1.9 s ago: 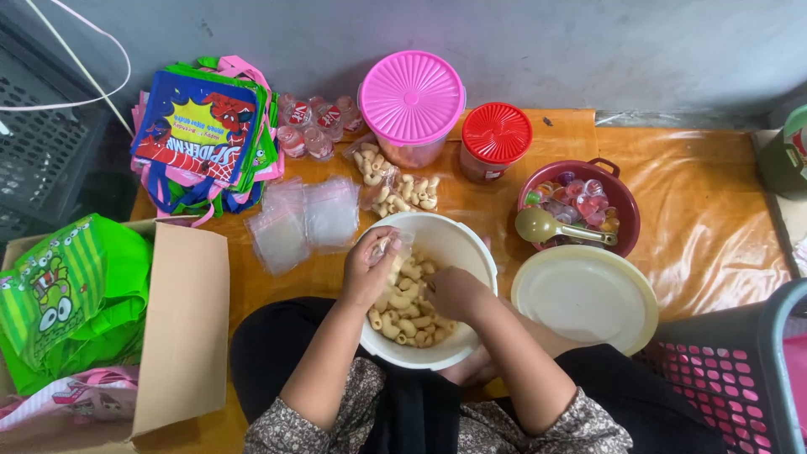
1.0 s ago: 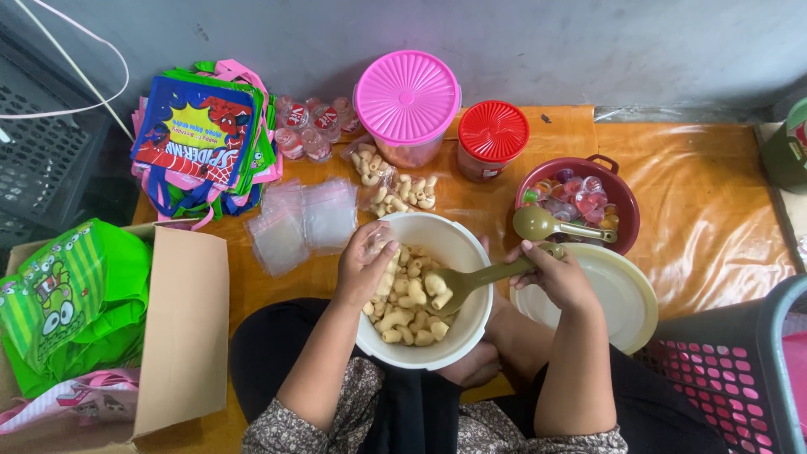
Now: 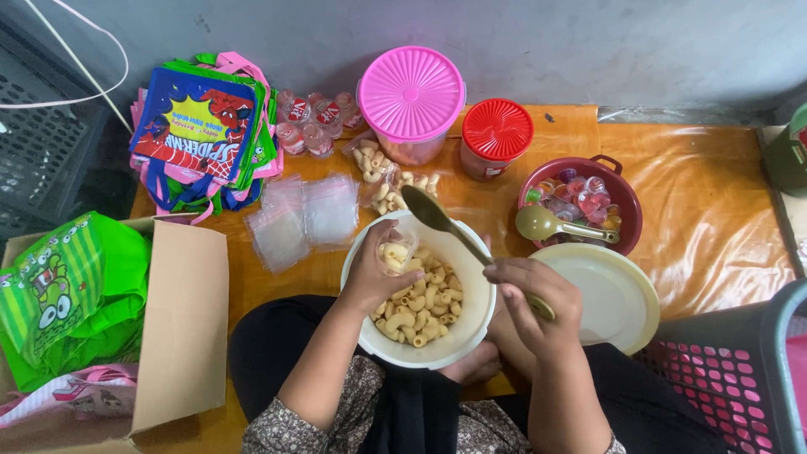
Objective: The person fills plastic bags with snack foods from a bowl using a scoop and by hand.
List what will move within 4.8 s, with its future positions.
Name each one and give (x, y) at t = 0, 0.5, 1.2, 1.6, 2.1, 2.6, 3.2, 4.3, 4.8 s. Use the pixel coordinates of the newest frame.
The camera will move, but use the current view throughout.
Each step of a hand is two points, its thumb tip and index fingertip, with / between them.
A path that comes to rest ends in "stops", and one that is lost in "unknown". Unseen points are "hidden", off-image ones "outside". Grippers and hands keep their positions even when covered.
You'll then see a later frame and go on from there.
olive green plastic scoop: (467, 242) (472, 266) (478, 289) (475, 282) (488, 238) (446, 257) (442, 316) (467, 243) (433, 272)
left hand: (420, 278)/(392, 226) (397, 244)/(396, 227) (393, 240)/(390, 226) (395, 243)/(391, 227) (423, 278)/(399, 229) (414, 255)/(398, 229) (402, 245)/(394, 224) (424, 279)/(399, 229) (399, 242)/(403, 235)
right hand: (498, 281)/(483, 268) (429, 293)/(432, 294) (514, 253)/(502, 267) (522, 241)/(507, 256) (551, 254)/(531, 252) (451, 277)/(447, 267) (450, 296)/(448, 303) (502, 276)/(486, 267) (426, 292)/(423, 288)

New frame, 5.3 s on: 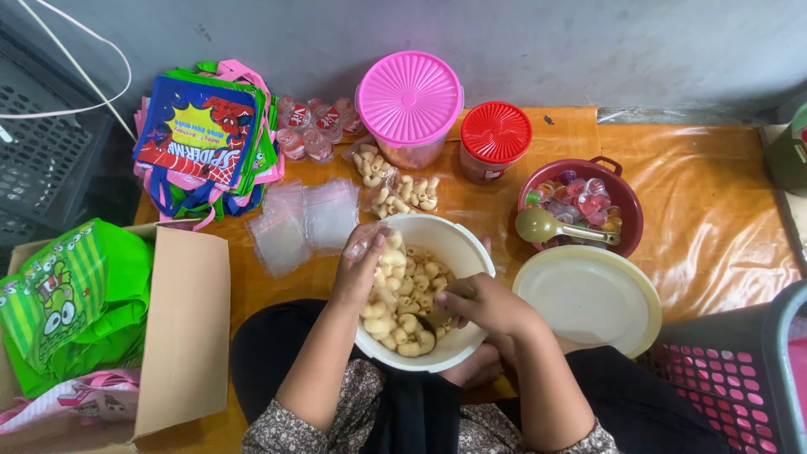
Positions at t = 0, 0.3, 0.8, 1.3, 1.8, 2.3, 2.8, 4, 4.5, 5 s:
olive green plastic scoop: (441, 310) (464, 296) (478, 278) (476, 248) (476, 248) (466, 280) (460, 303) (460, 277) (447, 287) (406, 338)
clear zip bag with snacks: (388, 269) (391, 266) (391, 267) (395, 258) (396, 273) (393, 280) (391, 265) (395, 259) (395, 260) (411, 277)
left hand: (379, 234)/(382, 224) (394, 248)/(379, 219) (398, 250)/(383, 222) (420, 279)/(396, 229) (402, 250)/(395, 228) (375, 236)/(388, 237) (404, 262)/(376, 219) (419, 282)/(394, 229) (416, 274)/(395, 229) (433, 310)/(426, 250)
right hand: (438, 294)/(437, 304) (492, 261)/(481, 278) (526, 241)/(509, 258) (524, 262)/(505, 259) (492, 268)/(485, 260) (427, 306)/(439, 319) (478, 273)/(471, 287) (501, 301)/(482, 298) (448, 295)/(443, 287) (425, 285)/(429, 267)

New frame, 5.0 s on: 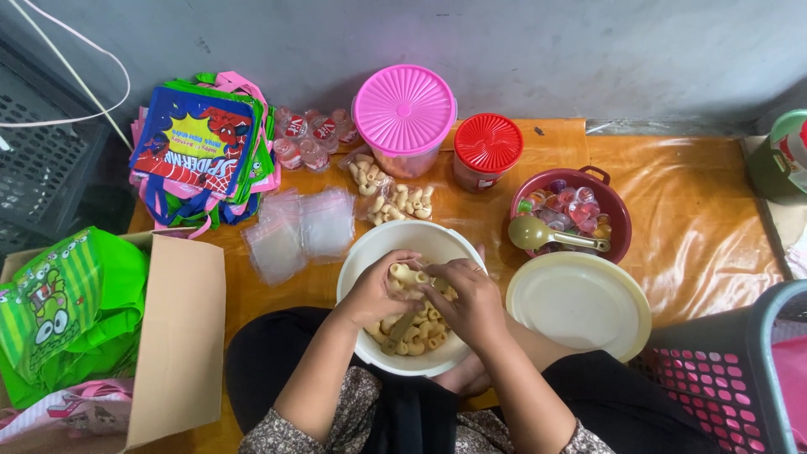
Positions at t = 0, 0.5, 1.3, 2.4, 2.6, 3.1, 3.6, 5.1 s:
clear zip bag with snacks: (406, 281) (400, 315) (423, 274) (420, 309) (422, 305) (410, 310) (406, 304) (401, 299)
left hand: (428, 314)/(421, 255) (421, 336)/(434, 282) (439, 319)/(427, 260) (434, 309)/(433, 283) (422, 300)/(439, 267) (407, 269)/(427, 274) (422, 293)/(424, 279) (420, 286)/(419, 261)
right hand: (420, 288)/(424, 270) (420, 312)/(418, 299) (431, 284)/(444, 279) (433, 280)/(436, 262) (441, 272)/(444, 270) (416, 302)/(418, 277) (458, 256)/(441, 261) (447, 298)/(440, 274)

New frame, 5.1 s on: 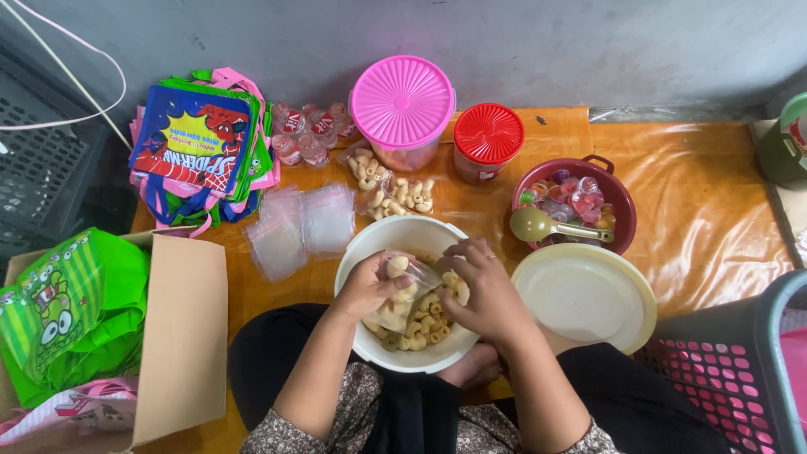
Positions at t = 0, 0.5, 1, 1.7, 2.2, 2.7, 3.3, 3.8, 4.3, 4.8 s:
clear zip bag with snacks: (400, 294) (400, 309) (401, 314) (405, 316) (396, 311) (404, 305) (399, 285) stops
left hand: (419, 281)/(418, 256) (419, 292)/(421, 277) (418, 288)/(425, 278) (428, 285)/(432, 290) (415, 260)/(422, 276) (425, 291)/(418, 267) (410, 269)/(410, 261) stops
right hand: (446, 293)/(439, 269) (408, 306)/(402, 279) (422, 277)/(410, 277) (418, 304)/(421, 287) (415, 283)/(410, 286) (419, 278)/(412, 276) (428, 271)/(427, 263) (428, 271)/(429, 266) (423, 275)/(425, 269) (426, 279)/(426, 272)

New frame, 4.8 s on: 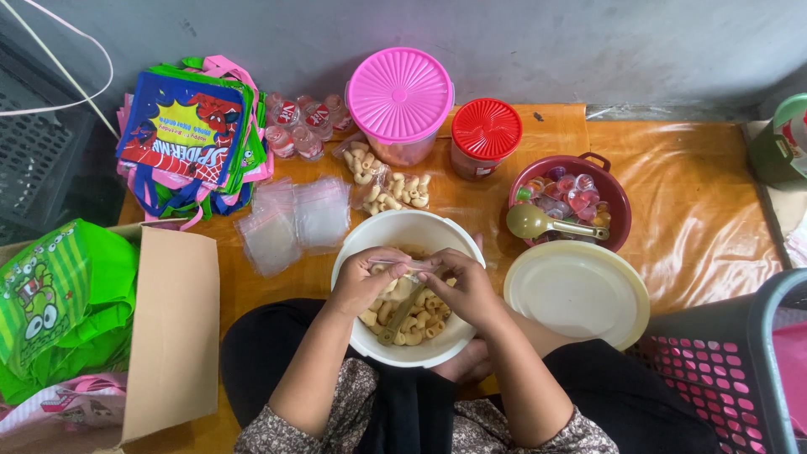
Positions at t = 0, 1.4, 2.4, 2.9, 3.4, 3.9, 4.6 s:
clear zip bag with snacks: (398, 284) (407, 278) (417, 287) (410, 283) stops
left hand: (409, 266)/(408, 258) (402, 259)/(406, 259) (408, 265)/(410, 268) (385, 252)/(385, 264) (380, 248)/(382, 258) (371, 244)/(375, 251) (375, 242)/(385, 238)
right hand: (423, 276)/(423, 269) (419, 267)/(420, 264) (417, 269)/(418, 270) (413, 268)/(412, 263) (412, 261)/(419, 261) (425, 265)/(430, 265) (433, 268)/(433, 267)

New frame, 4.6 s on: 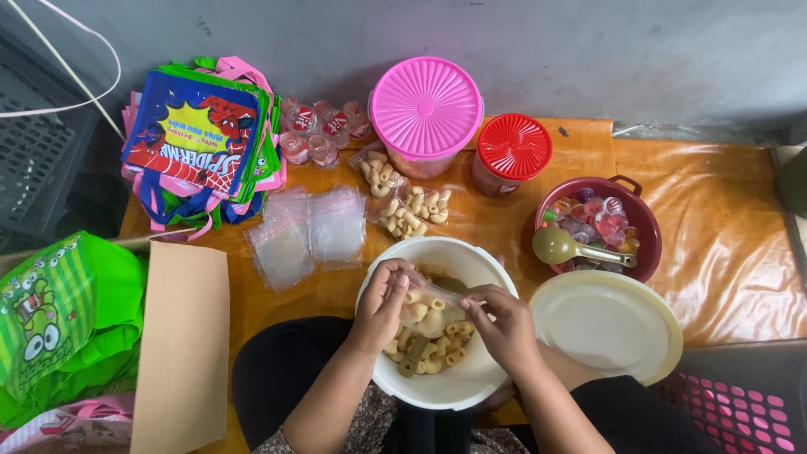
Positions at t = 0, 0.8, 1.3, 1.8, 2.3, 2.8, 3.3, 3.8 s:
clear zip bag with snacks: (427, 308) (402, 196) (419, 193) stops
empty clear zip bag: hidden (278, 249) (278, 249) (278, 246) (281, 251) (272, 274) (325, 364) (483, 386)
left hand: (404, 278)/(413, 271) (351, 179)/(336, 173) (277, 265)/(267, 265) (280, 263)/(278, 268) (274, 264)/(275, 257) (259, 299)/(252, 275) (295, 351)/(283, 368) (477, 401)/(472, 331)
right hand: (462, 304)/(461, 301) (468, 300)/(471, 280) (446, 318)/(441, 297) (440, 317)/(441, 316) (440, 319)/(441, 315) (439, 342)/(434, 327) outside/(412, 408) (495, 357)/(497, 348)

